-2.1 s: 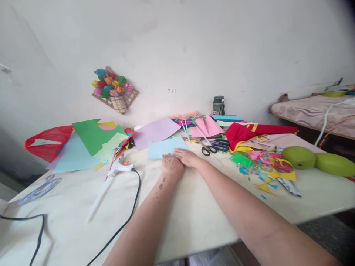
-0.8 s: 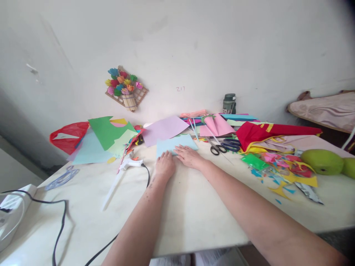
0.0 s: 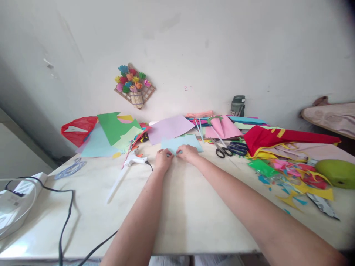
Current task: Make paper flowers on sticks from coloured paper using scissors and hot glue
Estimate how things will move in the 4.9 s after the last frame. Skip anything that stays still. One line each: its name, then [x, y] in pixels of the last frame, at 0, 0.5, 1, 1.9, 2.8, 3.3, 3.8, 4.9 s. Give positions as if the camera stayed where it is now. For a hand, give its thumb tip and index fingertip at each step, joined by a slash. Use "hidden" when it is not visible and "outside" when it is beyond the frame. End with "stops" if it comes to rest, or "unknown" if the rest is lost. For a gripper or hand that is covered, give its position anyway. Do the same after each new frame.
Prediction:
left hand: [172, 156]/[172, 155] [169, 155]/[170, 155] [168, 155]/[167, 155] [168, 154]/[164, 157] [163, 154]/[163, 150] [176, 162]/[174, 158] [178, 164]/[176, 160] [185, 160]/[183, 152]
right hand: [178, 156]/[177, 154] [175, 155]/[176, 155] [174, 154]/[176, 156] [175, 154]/[177, 155] [172, 155]/[175, 146] stops

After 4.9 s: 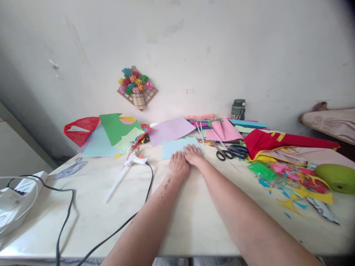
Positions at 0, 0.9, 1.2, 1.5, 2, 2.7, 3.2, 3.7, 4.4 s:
left hand: [186, 162]/[184, 153] [182, 159]/[178, 153] [183, 161]/[180, 162] [175, 161]/[172, 166] [187, 162]/[185, 156] [187, 163]/[180, 157] [187, 163]/[180, 157] [185, 162]/[179, 158] [171, 160]/[165, 158]

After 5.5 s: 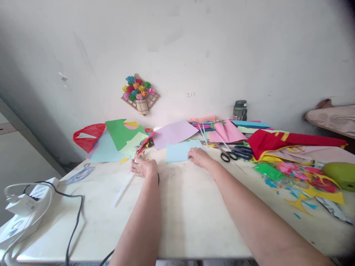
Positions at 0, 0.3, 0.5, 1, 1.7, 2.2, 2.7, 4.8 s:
light blue paper sheet: [185, 151] [184, 151] [185, 150] [183, 150] [184, 150] [184, 150] [177, 152] [184, 159]
white hot glue gun: [138, 160] [138, 159] [139, 159] [141, 158] [169, 139] [181, 136] hidden [184, 144]
left hand: [150, 161]/[142, 156] [150, 162]/[138, 155] [151, 162]/[138, 154] [148, 158]/[134, 153] [172, 150]/[171, 139] [177, 152]/[174, 144] [166, 157]/[165, 156] [174, 163]/[175, 159]
right hand: [191, 158]/[189, 159] [191, 158]/[188, 160] [191, 158]/[189, 159] [188, 157]/[186, 159] [171, 149]/[168, 153] [177, 144]/[177, 144] unknown

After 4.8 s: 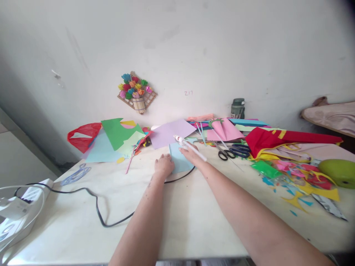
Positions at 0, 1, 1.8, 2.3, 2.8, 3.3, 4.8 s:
light blue paper sheet: [182, 158] [188, 165] stops
right hand: [180, 149]/[181, 144] [181, 150]/[183, 153] [180, 150]/[185, 156] [179, 151]/[186, 157] [180, 150]/[185, 155] [179, 148]/[185, 154] [180, 145]/[185, 151]

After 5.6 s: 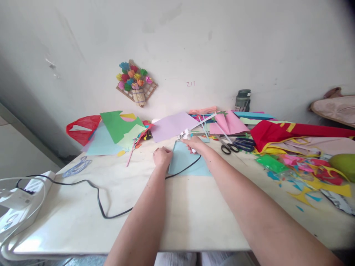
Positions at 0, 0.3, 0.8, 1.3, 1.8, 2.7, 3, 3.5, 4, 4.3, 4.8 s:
light blue paper sheet: [190, 159] [190, 158] [190, 157] [190, 157] [190, 155] [189, 153] [187, 151] [187, 150] [187, 150] [186, 150] [188, 147]
left hand: [170, 153]/[170, 153] [170, 152]/[170, 152] [170, 152]/[169, 152] [170, 153]/[169, 153] [168, 159]/[170, 157] [167, 158]/[168, 156] [166, 155]/[168, 154] [168, 154]/[168, 154] [167, 156]/[169, 153] [166, 160]/[166, 159] [167, 154]/[168, 153]

